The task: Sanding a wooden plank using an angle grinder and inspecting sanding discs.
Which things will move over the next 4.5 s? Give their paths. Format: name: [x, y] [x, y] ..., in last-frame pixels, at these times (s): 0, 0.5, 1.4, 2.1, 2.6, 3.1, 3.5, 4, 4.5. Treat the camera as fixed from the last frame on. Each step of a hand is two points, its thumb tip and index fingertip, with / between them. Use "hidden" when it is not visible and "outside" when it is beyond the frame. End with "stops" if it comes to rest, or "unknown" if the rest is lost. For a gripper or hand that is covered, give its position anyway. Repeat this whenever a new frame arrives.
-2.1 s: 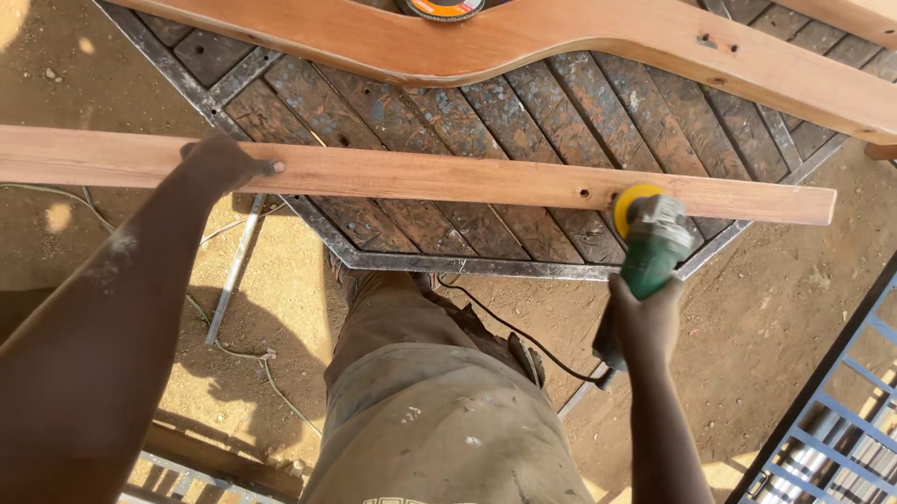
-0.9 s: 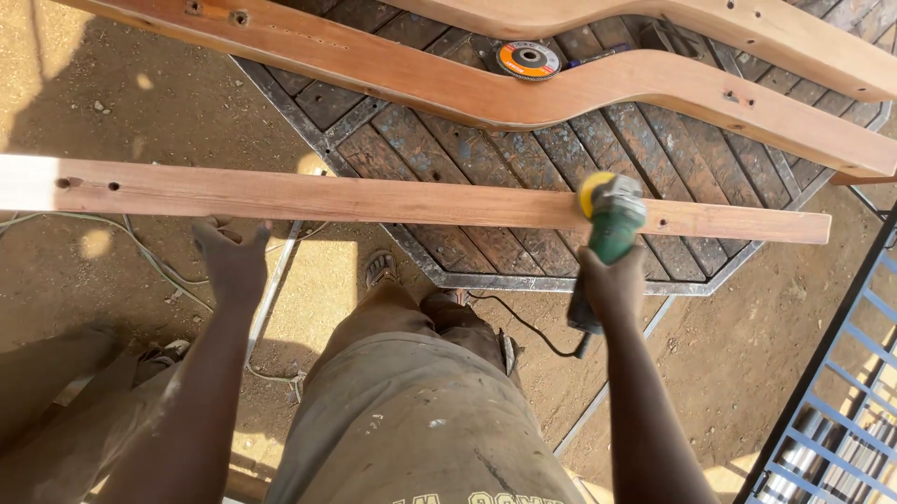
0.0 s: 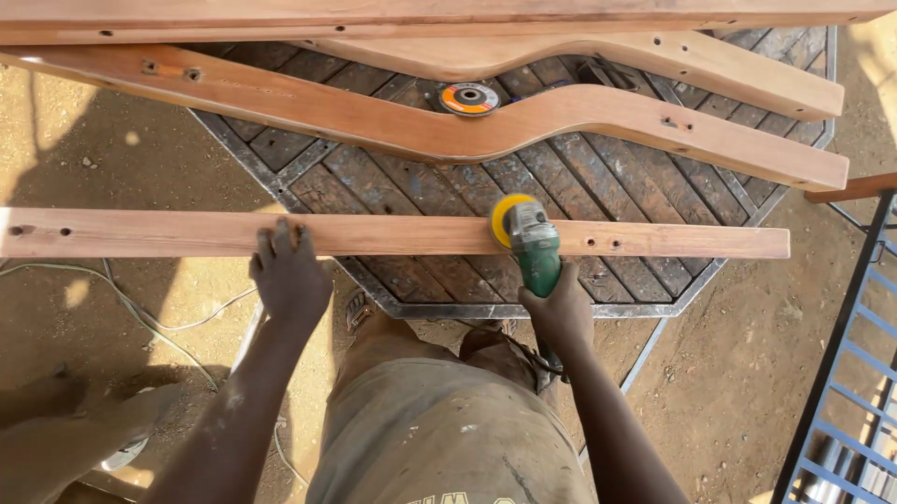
green angle grinder with yellow disc: [534, 252] [728, 266] [685, 259] [856, 274] [759, 253] [736, 270] [828, 288] [721, 276] [808, 290]
long straight wooden plank: [357, 235] [493, 230] [528, 238] [536, 241] [534, 240] stops
left hand: [329, 265]/[301, 231] [566, 270]/[547, 230] [598, 277]/[578, 236] [596, 282]/[576, 237] [591, 284]/[572, 238] [582, 286]/[566, 240] [589, 286]/[572, 239] [579, 285]/[565, 237] [581, 285]/[566, 238]
right hand: [521, 294]/[554, 276] [712, 293]/[737, 285] [699, 301]/[711, 265] [829, 285]/[862, 290] [745, 287]/[764, 272] [733, 310]/[752, 282] [793, 303]/[828, 304] [721, 318]/[738, 291] [778, 312]/[809, 307]

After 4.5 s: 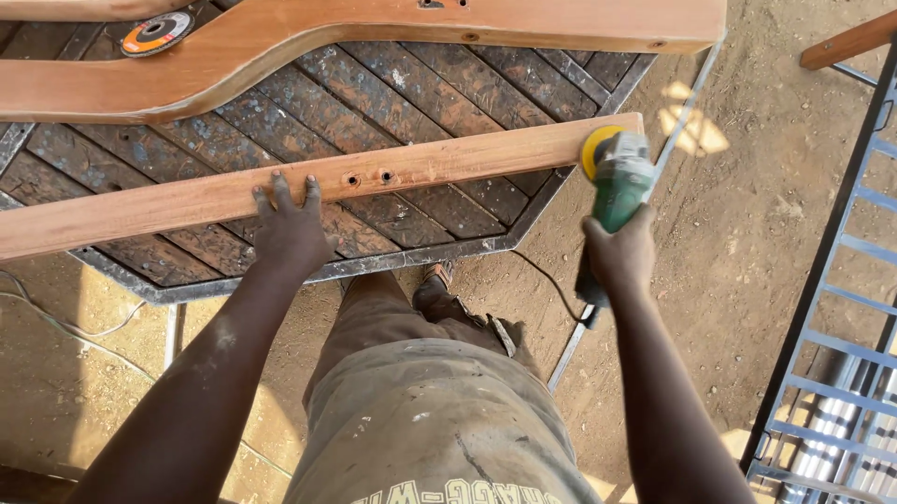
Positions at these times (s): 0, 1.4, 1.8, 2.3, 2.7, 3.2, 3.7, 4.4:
green angle grinder with yellow disc: [618, 193] [572, 197] [665, 203] [670, 198] [599, 186] [677, 177] [453, 195] [555, 192]
right hand: [582, 229]/[626, 214] [560, 244]/[598, 212] [629, 227]/[676, 219] [634, 226]/[679, 216] [583, 228]/[623, 203] [636, 206]/[686, 196] [465, 248]/[491, 197] [524, 232]/[568, 215]

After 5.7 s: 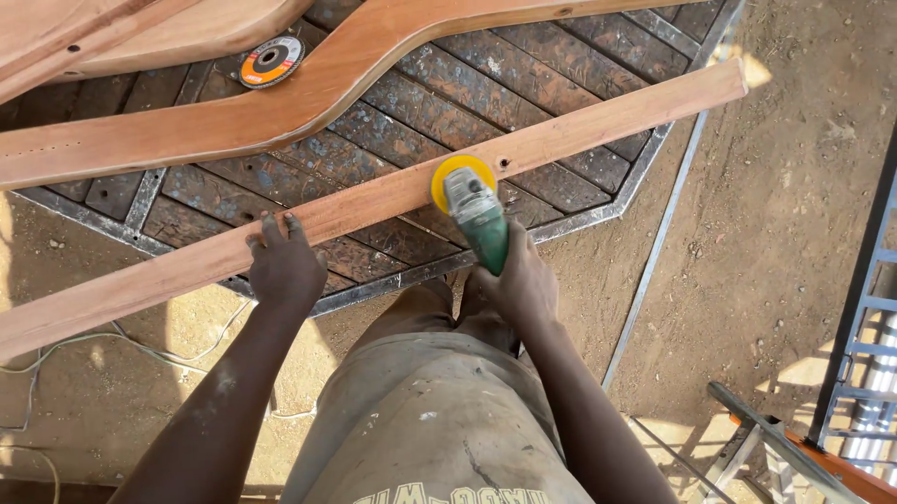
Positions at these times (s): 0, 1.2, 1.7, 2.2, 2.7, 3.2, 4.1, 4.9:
green angle grinder with yellow disc: [478, 220] [610, 165] [394, 200] [632, 113] [771, 101] [644, 147] [712, 137] [623, 169]
long straight wooden plank: [315, 220] [307, 220] [305, 221] [326, 219] [360, 205] [380, 200] stops
left hand: [321, 254]/[289, 219] [318, 260]/[289, 218] [318, 258]/[289, 217] [328, 252]/[291, 219] [388, 229]/[333, 202] [461, 220]/[418, 186] stops
right hand: [481, 266]/[512, 223] [574, 204]/[620, 191] [415, 252]/[436, 198] [613, 161]/[655, 132] [733, 141]/[779, 126] [653, 196]/[674, 161] [704, 189]/[733, 163] [641, 217]/[656, 174]

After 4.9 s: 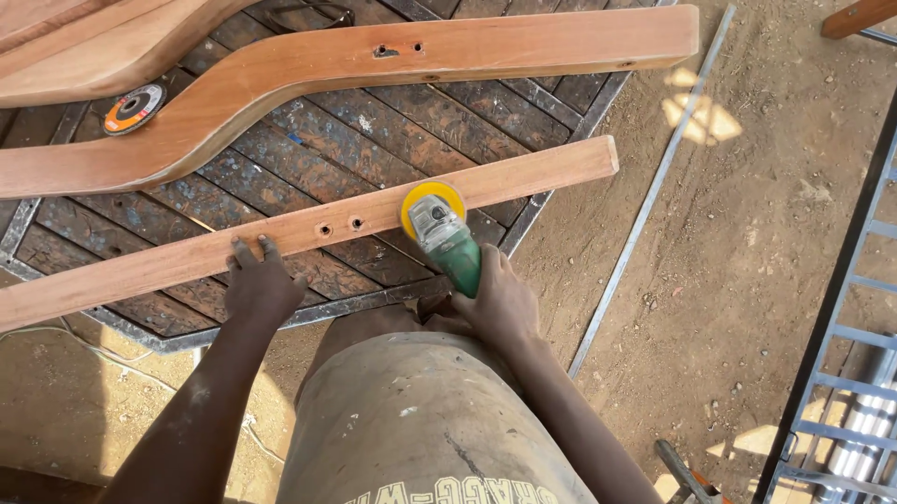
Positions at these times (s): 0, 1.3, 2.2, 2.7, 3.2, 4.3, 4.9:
green angle grinder with yellow disc: [448, 244] [424, 233] [304, 272] [257, 250] [318, 247] outside [73, 326]
long straight wooden plank: [217, 251] [124, 279] [79, 288] [102, 278] [85, 281] outside outside
left hand: [304, 274]/[261, 237] [145, 325]/[118, 290] [123, 326]/[111, 296] [122, 323]/[110, 294] [116, 323]/[97, 296] outside outside
right hand: [459, 294]/[487, 250] [403, 271]/[440, 255] [290, 324]/[333, 296] [247, 312]/[282, 272] [300, 301]/[347, 271] outside/[24, 333] [64, 388]/[104, 344]

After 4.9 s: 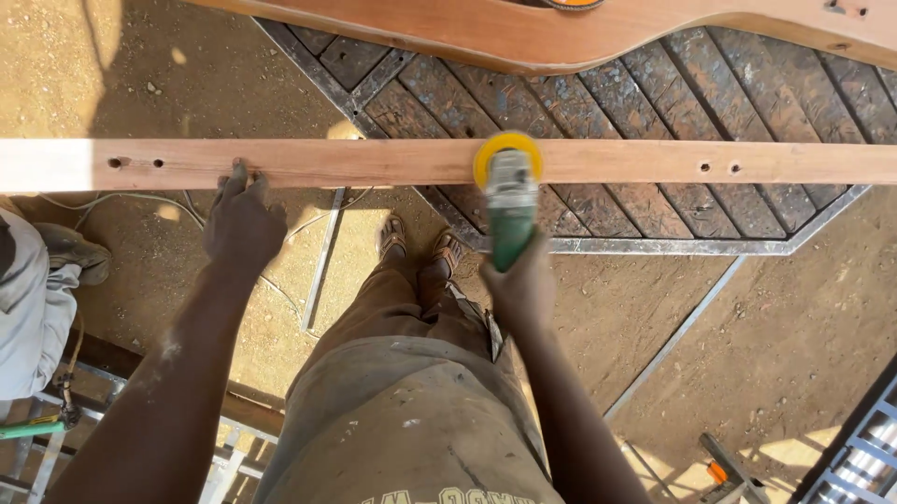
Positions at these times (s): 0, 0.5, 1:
green angle grinder with yellow disc: [510, 204] [598, 230] [424, 203]
long straight wooden plank: [413, 162] [425, 161] [348, 162]
left hand: [282, 211]/[263, 179] [281, 207]/[264, 179] [171, 225]/[158, 198]
right hand: [488, 263]/[532, 230] [559, 272]/[608, 253] [396, 255]/[445, 226]

